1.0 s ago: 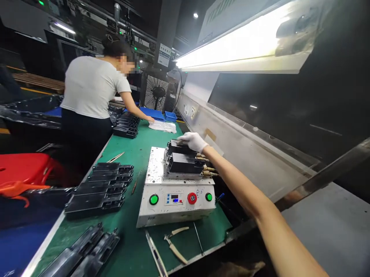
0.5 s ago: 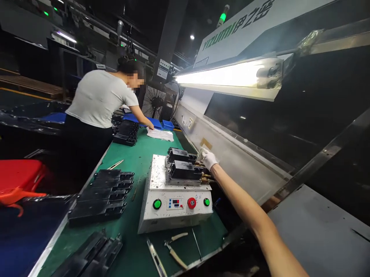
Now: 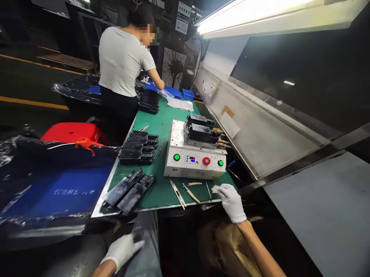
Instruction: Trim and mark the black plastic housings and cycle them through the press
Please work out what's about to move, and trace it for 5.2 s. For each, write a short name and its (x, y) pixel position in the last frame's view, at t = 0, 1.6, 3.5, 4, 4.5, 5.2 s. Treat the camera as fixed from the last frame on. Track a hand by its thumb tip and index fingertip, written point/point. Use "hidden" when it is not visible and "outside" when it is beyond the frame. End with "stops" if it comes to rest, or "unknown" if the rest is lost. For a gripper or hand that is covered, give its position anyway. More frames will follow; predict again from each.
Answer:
black plastic housing: (136, 194) (144, 221) (177, 248) outside outside outside
metal trimming knife: (178, 195) (175, 269) outside (210, 268) (244, 256) (223, 272)
left hand: (146, 237)/(142, 238) (129, 225)/(127, 203) (166, 227)/(181, 231) (177, 244)/(189, 249) (185, 260)/(188, 248) (194, 261)/(191, 233)
right hand: (220, 190)/(217, 189) (180, 271)/(169, 276) outside (219, 276)/(211, 271) (252, 266)/(237, 261) (230, 272)/outside

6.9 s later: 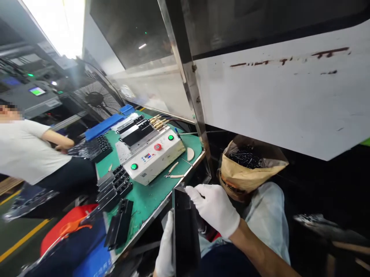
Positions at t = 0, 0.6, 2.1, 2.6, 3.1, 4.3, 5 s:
black plastic housing: (185, 229) (182, 227) hidden (178, 206) (173, 223) (125, 206) (125, 206)
black plastic housing: (119, 224) (119, 224) (119, 224) (119, 224) (119, 224) (120, 213) (103, 241)
metal trimming knife: (191, 191) (185, 200) (185, 223) (188, 211) (190, 190) (206, 196) (148, 245)
left hand: (178, 219)/(181, 207) (169, 207)/(183, 203) unknown
right hand: (189, 187)/(196, 204) (184, 195)/(193, 207) (183, 220)/(198, 225) (184, 209)/(200, 215) (188, 188)/(196, 195) (204, 197)/(206, 201) (145, 241)/(154, 250)

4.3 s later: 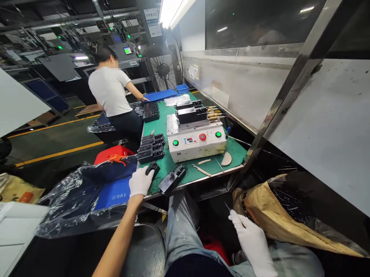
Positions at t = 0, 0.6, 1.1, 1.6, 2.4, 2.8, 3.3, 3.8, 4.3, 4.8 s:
black plastic housing: (150, 172) (140, 189) (155, 185) (160, 188) (177, 198) (178, 201) (180, 210) (182, 217) (188, 227) (186, 221)
metal trimming knife: (231, 212) (174, 220) (187, 218) (200, 207) (202, 222) (200, 223) (201, 214) (204, 204) (212, 185) (190, 201)
left hand: (156, 171)/(151, 167) (122, 190)/(146, 173) (137, 183)/(155, 170) (141, 185)/(162, 174) (167, 180)/(184, 183) (172, 183)/(187, 190) (176, 188)/(191, 197) (178, 194)/(192, 201) (177, 202)/(183, 198) unknown
right hand: (230, 213)/(226, 216) (175, 216)/(176, 227) (184, 216)/(183, 228) (200, 204)/(198, 215) (200, 221)/(215, 235) (199, 220)/(215, 234) (198, 213)/(215, 225) (202, 201)/(218, 216) (214, 182)/(208, 190) (190, 200)/(184, 211)

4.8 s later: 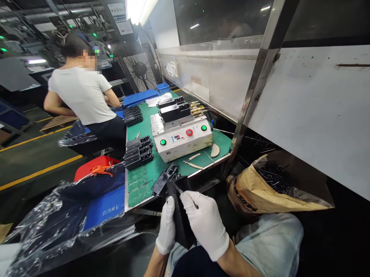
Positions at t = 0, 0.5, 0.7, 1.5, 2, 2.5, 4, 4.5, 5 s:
black plastic housing: (183, 215) (180, 211) (181, 209) (179, 195) (177, 198) (180, 214) hidden (175, 188) (171, 208)
metal trimming knife: (184, 195) (185, 193) (187, 190) (204, 189) (201, 192) (196, 187) (181, 201) (191, 208) (186, 209)
right hand: (184, 194)/(179, 206) (184, 192)/(180, 204) (185, 191)/(180, 202) (195, 188)/(188, 198) (191, 189)/(184, 199) (194, 182)/(191, 195) (186, 198)/(193, 201) (194, 205)/(203, 220) (190, 207)/(186, 220)

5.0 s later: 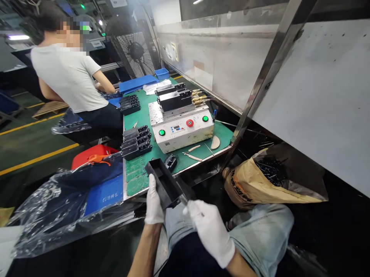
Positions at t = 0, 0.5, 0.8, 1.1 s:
black plastic housing: (170, 198) (166, 215) (173, 211) (168, 207)
metal trimming knife: (186, 203) (183, 154) (192, 156) (192, 156)
right hand: (190, 199)/(185, 211) (185, 156)/(186, 155) unknown

